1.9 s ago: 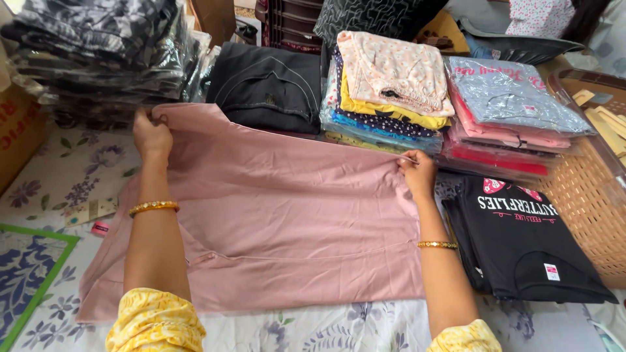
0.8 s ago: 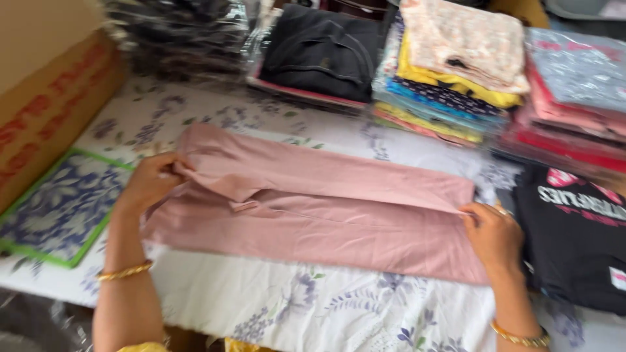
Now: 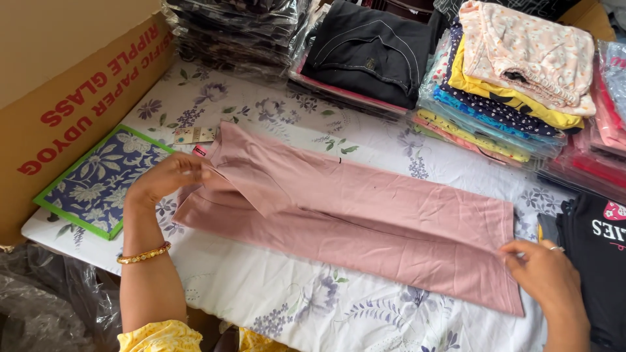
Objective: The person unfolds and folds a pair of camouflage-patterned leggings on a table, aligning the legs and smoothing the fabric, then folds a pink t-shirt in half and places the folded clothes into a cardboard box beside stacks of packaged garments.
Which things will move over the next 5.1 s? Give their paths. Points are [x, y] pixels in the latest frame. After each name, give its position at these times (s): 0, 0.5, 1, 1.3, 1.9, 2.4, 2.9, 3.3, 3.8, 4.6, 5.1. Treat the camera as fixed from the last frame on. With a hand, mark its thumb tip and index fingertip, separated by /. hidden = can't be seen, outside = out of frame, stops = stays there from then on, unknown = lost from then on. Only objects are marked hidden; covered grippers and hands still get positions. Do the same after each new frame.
pink t-shirt: [347, 220] [356, 213] [360, 201] [345, 201] [350, 201] [356, 205] [352, 200] [339, 200] [331, 195] [315, 189] [313, 195]
left hand: [208, 180]/[214, 176] [240, 126]/[226, 106] [239, 105]/[237, 102] [282, 127]/[286, 113] [269, 149]/[265, 125] [260, 212]/[282, 177] [287, 198]/[290, 171] [392, 191]/[400, 180] [425, 188]/[438, 183] [383, 170]/[393, 166] [440, 284]/[456, 272]
right hand: [508, 258]/[506, 246] [485, 208]/[486, 192] [501, 201]/[508, 195] [451, 204]/[463, 182] [469, 220]/[484, 199] [429, 235]/[432, 205] [435, 233]/[435, 207] [493, 239]/[520, 217] [467, 217]/[484, 183] [410, 227]/[419, 195] [466, 222]/[449, 198]

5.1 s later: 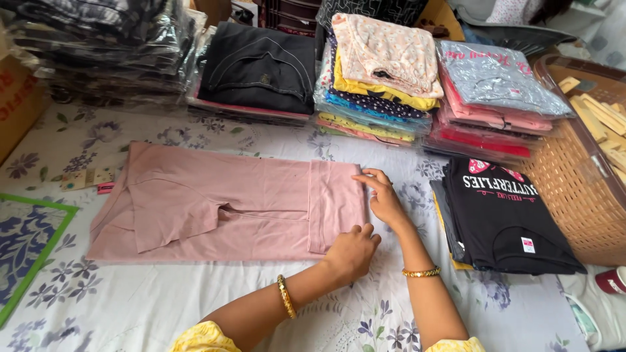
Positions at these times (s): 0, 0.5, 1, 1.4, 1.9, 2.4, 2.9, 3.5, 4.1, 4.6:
pink t-shirt: [230, 207] [202, 202] [177, 199] [177, 197] [241, 158] [371, 142] [338, 199] [331, 200] stops
left hand: [363, 256]/[373, 241] [247, 219]/[259, 205] [103, 235]/[102, 220] [112, 230]/[87, 215] [115, 196]/[104, 162] [283, 137]/[298, 117] [274, 209]/[284, 199] [288, 150]/[288, 127] [308, 166]/[305, 143] [277, 227]/[279, 200]
right hand: [375, 196]/[356, 178] [278, 133]/[278, 129] [141, 143]/[137, 135] [137, 133]/[135, 126] [343, 119]/[355, 113] [439, 149]/[447, 144] [400, 225]/[395, 221] [375, 156]/[381, 144] [359, 178]/[364, 154] [383, 239]/[385, 218]

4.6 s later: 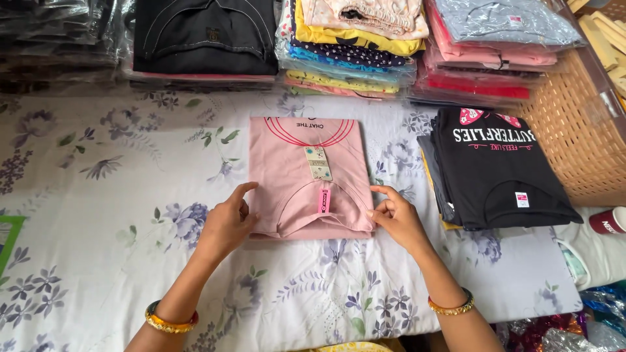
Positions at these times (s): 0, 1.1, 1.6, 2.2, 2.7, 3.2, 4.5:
pink t-shirt: [310, 178] [311, 181] [313, 179] [309, 179] [311, 181] [302, 184] [213, 0]
left hand: [254, 216]/[253, 186] [306, 158]/[307, 131] [308, 161]/[305, 129] [267, 258]/[275, 225] [262, 245]/[279, 220] [252, 221]/[266, 212] [149, 23]/[159, 26]
right hand: [370, 213]/[372, 190] [330, 168]/[330, 137] [336, 157]/[340, 129] [358, 255]/[360, 225] [364, 247]/[359, 228] [378, 230]/[367, 217] [265, 32]/[260, 33]

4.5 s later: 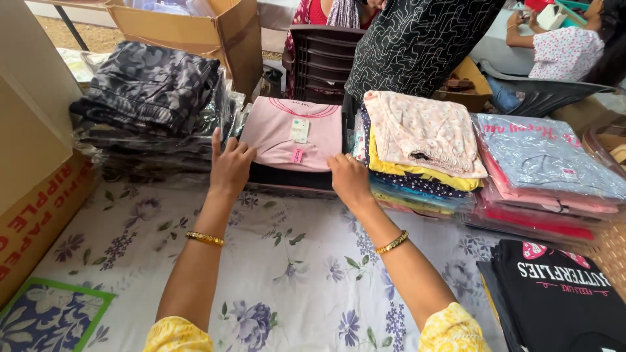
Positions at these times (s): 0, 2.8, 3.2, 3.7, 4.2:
left hand: [245, 154]/[251, 155] outside outside outside outside
right hand: [336, 166]/[331, 165] [344, 296]/[335, 272] [342, 298]/[332, 274] [337, 296]/[327, 273] [335, 295]/[325, 272]

